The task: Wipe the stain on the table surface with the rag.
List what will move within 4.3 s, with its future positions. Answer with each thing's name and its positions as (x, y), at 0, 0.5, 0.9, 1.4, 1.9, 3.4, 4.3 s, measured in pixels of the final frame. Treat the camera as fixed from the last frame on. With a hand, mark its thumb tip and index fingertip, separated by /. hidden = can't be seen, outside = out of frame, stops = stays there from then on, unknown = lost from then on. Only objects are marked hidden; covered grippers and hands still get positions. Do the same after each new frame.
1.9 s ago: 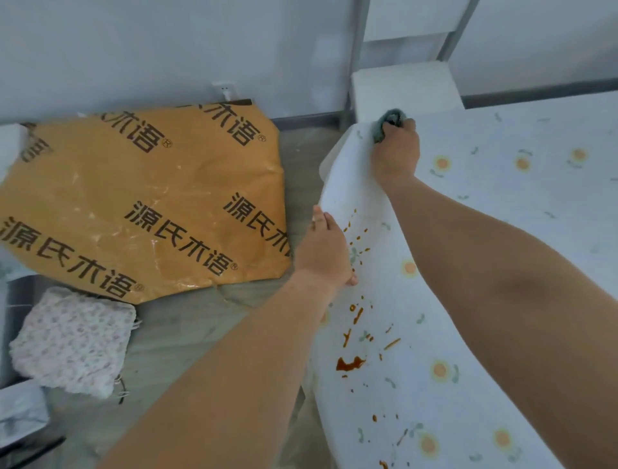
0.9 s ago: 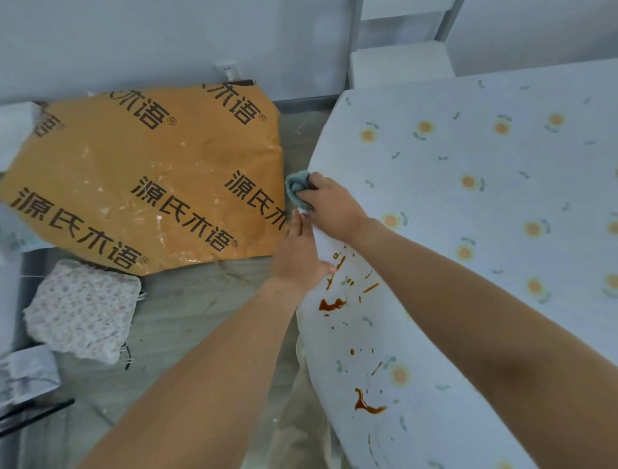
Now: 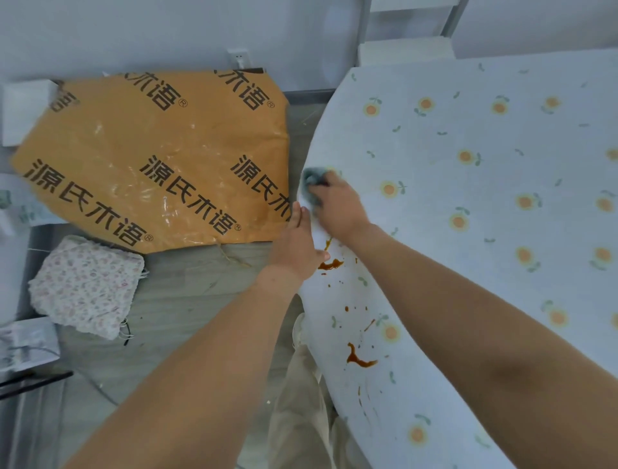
green rag: (314, 184) (305, 214) (333, 214) (323, 249) (311, 285) (340, 369) (376, 459)
left hand: (329, 252)/(301, 203) (339, 301)/(299, 227) (342, 329)/(302, 266) (343, 332)/(300, 283) (347, 345)/(306, 292) (365, 433)/(317, 367) outside/(342, 414)
right hand: (323, 203)/(313, 194) (313, 230)/(304, 221) (341, 238)/(329, 223) (335, 271)/(322, 256) (325, 305)/(316, 293) (361, 393)/(343, 375) outside/(373, 465)

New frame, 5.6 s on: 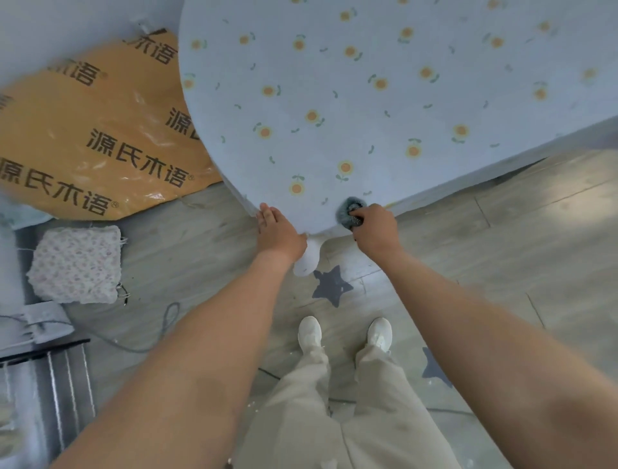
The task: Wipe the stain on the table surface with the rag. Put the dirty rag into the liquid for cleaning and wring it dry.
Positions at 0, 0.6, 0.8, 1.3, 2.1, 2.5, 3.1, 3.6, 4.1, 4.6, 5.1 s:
green rag: (351, 213) (523, 273) (570, 289) outside outside outside outside outside outside outside outside
left hand: (303, 231)/(266, 207) (517, 286)/(512, 277) (557, 288)/(561, 290) outside outside outside outside outside outside outside outside
right hand: (363, 227)/(353, 211) (516, 277)/(505, 273) (570, 288)/(553, 290) outside outside outside outside outside outside outside outside

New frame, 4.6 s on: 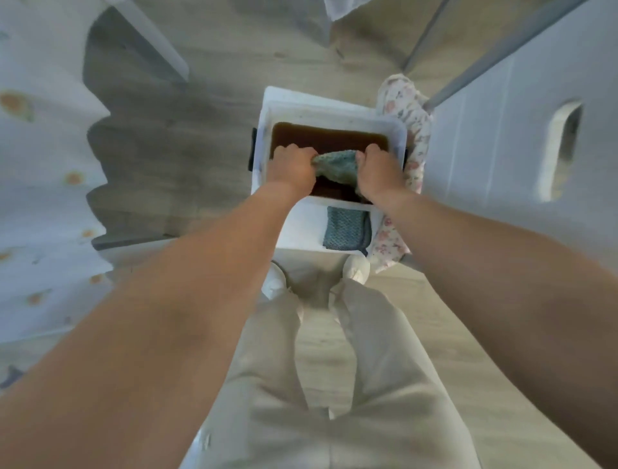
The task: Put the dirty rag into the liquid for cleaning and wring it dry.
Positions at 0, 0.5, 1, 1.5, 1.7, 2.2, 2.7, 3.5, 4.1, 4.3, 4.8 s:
green rag: (337, 166) (333, 162) (330, 159) (331, 156) (325, 152) (331, 155) (325, 155) (321, 162) (316, 166) (313, 171) (309, 164)
left hand: (310, 163)/(315, 157) (317, 170)/(321, 165) (319, 156)/(322, 150) (320, 137)/(337, 143) (317, 144)/(325, 150) (309, 167)/(321, 147) (313, 155)/(312, 134) (322, 165)/(302, 139) (306, 156)/(304, 147) (311, 162)/(307, 164) (313, 174)/(315, 163)
right hand: (363, 150)/(368, 161) (350, 166)/(344, 166) (335, 158)/(336, 147) (327, 159)/(329, 146) (325, 160)/(338, 141) (335, 151)/(331, 147) (326, 118)/(318, 146) (320, 136)/(309, 135) (313, 133)/(309, 157) (308, 135)/(307, 160) (303, 139)/(303, 149)

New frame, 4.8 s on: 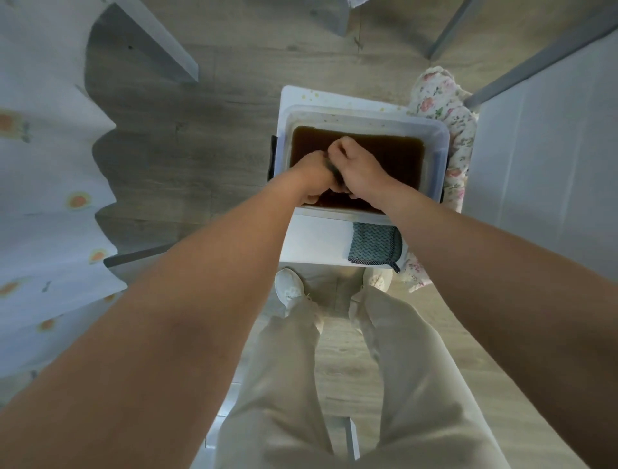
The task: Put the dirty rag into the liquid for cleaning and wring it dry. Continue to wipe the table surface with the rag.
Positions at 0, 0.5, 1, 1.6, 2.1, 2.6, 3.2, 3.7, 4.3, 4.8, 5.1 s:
green rag: (336, 175) (354, 168) (340, 168) (344, 160) (358, 161) (354, 172) (371, 155) (114, 313) outside hidden hidden
left hand: (340, 186)/(341, 173) (332, 177)/(342, 137) (343, 167)/(339, 173) (350, 180)/(345, 160) (351, 154)/(345, 142) (360, 175)/(367, 178) (351, 165)/(367, 156) (110, 305)/(73, 300) outside unknown
right hand: (329, 149)/(328, 159) (355, 145)/(346, 161) (341, 138)/(344, 167) (345, 148)/(352, 165) (363, 142)/(358, 162) (353, 132)/(361, 157) (361, 145)/(379, 143) (90, 306)/(123, 324) unknown

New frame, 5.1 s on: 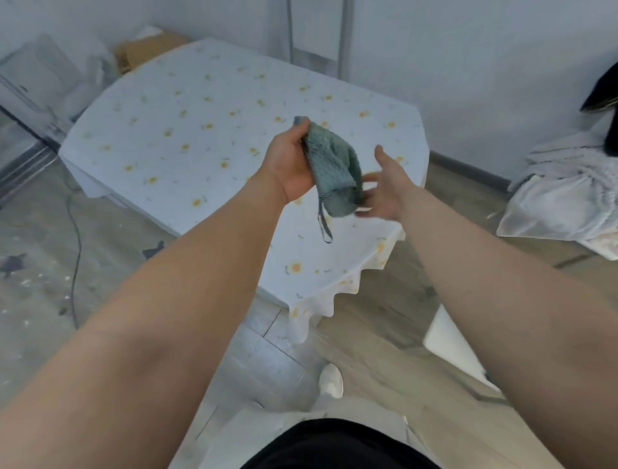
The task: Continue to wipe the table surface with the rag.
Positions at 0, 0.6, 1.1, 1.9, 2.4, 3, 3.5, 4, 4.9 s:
green rag: (334, 172) (298, 99) (266, 78) (324, 80) (355, 88) (382, 102) (407, 100) (402, 105) (414, 115)
left hand: (309, 122)/(329, 134) (262, 73)/(277, 69) (247, 40)/(267, 42) (317, 51)/(325, 71) (342, 82)/(340, 81) (355, 112)/(351, 89) (337, 133)/(348, 100) (337, 133)/(348, 99) (338, 129)/(339, 100)
right hand: (370, 145)/(356, 180) (351, 105)/(352, 100) (295, 88)/(292, 86) (325, 51)/(322, 53) (359, 89)/(364, 90) (386, 99)/(392, 95) (402, 107)/(407, 103) (398, 115)/(397, 115) (405, 125)/(411, 122)

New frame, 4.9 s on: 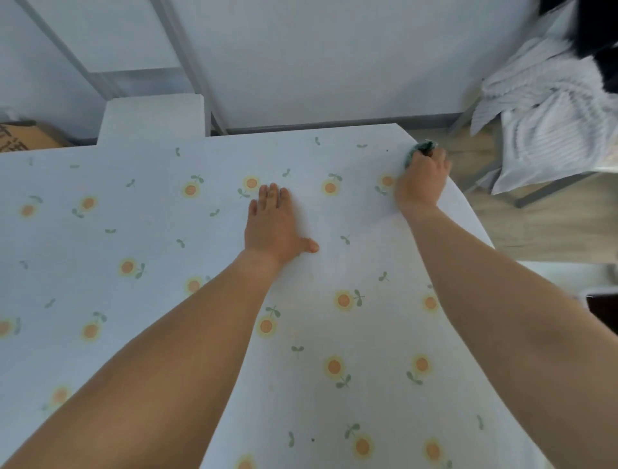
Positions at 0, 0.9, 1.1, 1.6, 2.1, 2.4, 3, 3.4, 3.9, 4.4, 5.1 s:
green rag: (420, 153) (288, 192) (383, 183) (295, 194) (385, 188) (338, 218) (312, 240) (435, 242) (458, 271) (321, 299) (362, 331)
left hand: (317, 244)/(279, 184) (312, 281)/(272, 205) (312, 279)/(274, 205) (312, 279)/(273, 205) (312, 277)/(273, 215) (323, 325)/(278, 249) (324, 324)/(277, 249) (322, 366)/(277, 286) (321, 368)/(275, 288) (337, 401)/(285, 329) (348, 460)/(296, 370)
right hand: (417, 177)/(415, 162) (307, 213)/(288, 190) (392, 201)/(383, 187) (309, 218)/(293, 193) (390, 201)/(386, 185) (353, 236)/(336, 217) (325, 262)/(310, 245) (425, 254)/(431, 238) (448, 289)/(454, 270) (336, 320)/(317, 299) (372, 355)/(356, 330)

